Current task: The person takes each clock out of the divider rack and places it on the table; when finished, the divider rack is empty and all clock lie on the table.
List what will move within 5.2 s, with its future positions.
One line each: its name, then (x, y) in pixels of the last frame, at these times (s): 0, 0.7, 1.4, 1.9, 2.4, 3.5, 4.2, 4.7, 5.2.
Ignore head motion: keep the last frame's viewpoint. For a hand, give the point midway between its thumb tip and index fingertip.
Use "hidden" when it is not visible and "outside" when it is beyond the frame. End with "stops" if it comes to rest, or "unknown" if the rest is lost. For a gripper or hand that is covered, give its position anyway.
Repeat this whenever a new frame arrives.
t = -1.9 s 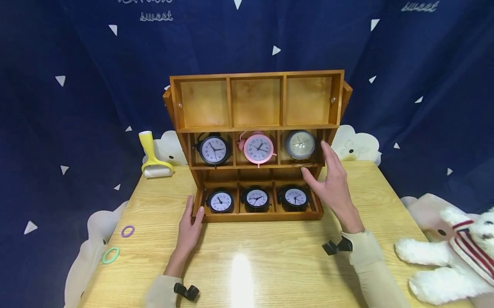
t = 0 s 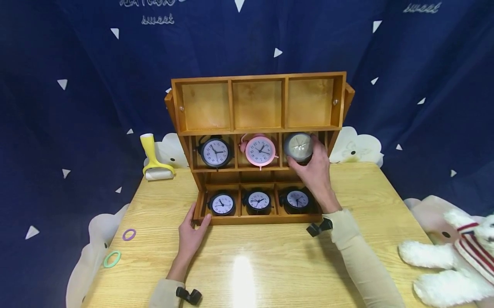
gray-blue round alarm clock: (299, 147) (301, 148) (313, 156) (333, 161) (367, 161) (342, 164) (336, 169) (340, 168) (354, 169)
right hand: (302, 147) (303, 147) (315, 154) (336, 160) (369, 162) (344, 163) (337, 168) (343, 166) (358, 167)

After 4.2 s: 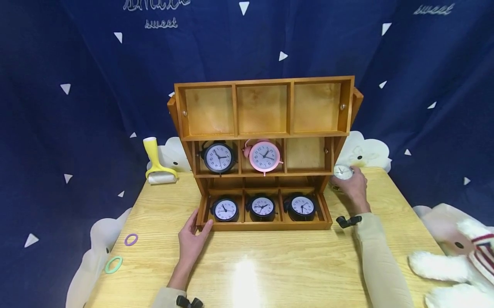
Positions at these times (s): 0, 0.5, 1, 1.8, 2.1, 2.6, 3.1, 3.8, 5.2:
gray-blue round alarm clock: (343, 175) (347, 174) (361, 175) (366, 177) stops
right hand: (344, 173) (349, 172) (365, 173) (373, 172) (376, 165) (365, 160) (348, 157) (291, 167) (263, 160)

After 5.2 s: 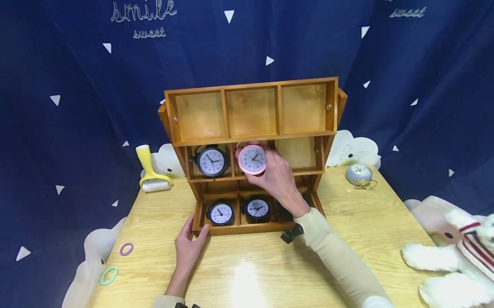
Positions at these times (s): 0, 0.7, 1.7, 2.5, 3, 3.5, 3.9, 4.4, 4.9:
pink twin-bell alarm clock: (252, 159) (259, 164) (326, 179) (363, 167) (349, 171) (338, 178) (335, 179) stops
right hand: (255, 162) (262, 167) (331, 181) (365, 170) (351, 173) (339, 179) (334, 180) stops

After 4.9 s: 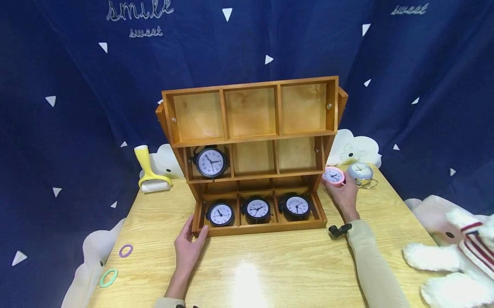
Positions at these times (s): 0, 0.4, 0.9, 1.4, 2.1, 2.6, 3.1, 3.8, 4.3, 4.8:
black twin-bell alarm clock: (296, 206) (296, 206) (296, 206) (296, 206) (296, 206) (296, 206) (297, 206) (297, 206) (298, 201) (303, 199)
right hand: (332, 178) (332, 178) (339, 176) (340, 183) (318, 191) (303, 202) (300, 204) (299, 206) (299, 200) (303, 199)

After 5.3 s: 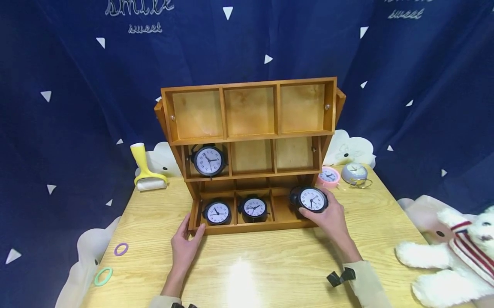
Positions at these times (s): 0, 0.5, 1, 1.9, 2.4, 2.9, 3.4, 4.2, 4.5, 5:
black twin-bell alarm clock: (312, 200) (326, 202) (350, 203) (365, 204) (373, 205) (378, 204) stops
right hand: (311, 199) (326, 202) (350, 202) (366, 202) (375, 203) (381, 203) (386, 204) (371, 191) (357, 193) (333, 198)

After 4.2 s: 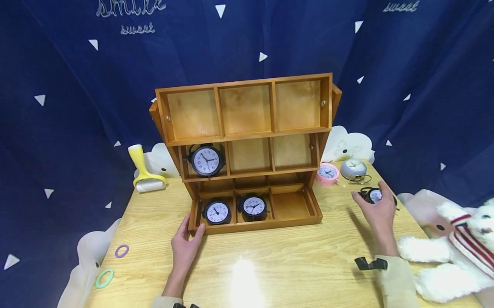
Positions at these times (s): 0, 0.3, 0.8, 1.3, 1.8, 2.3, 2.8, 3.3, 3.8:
right hand: (370, 187) (356, 189) (332, 194) (305, 198) (278, 203) (261, 205) (257, 204) (253, 210) (251, 212)

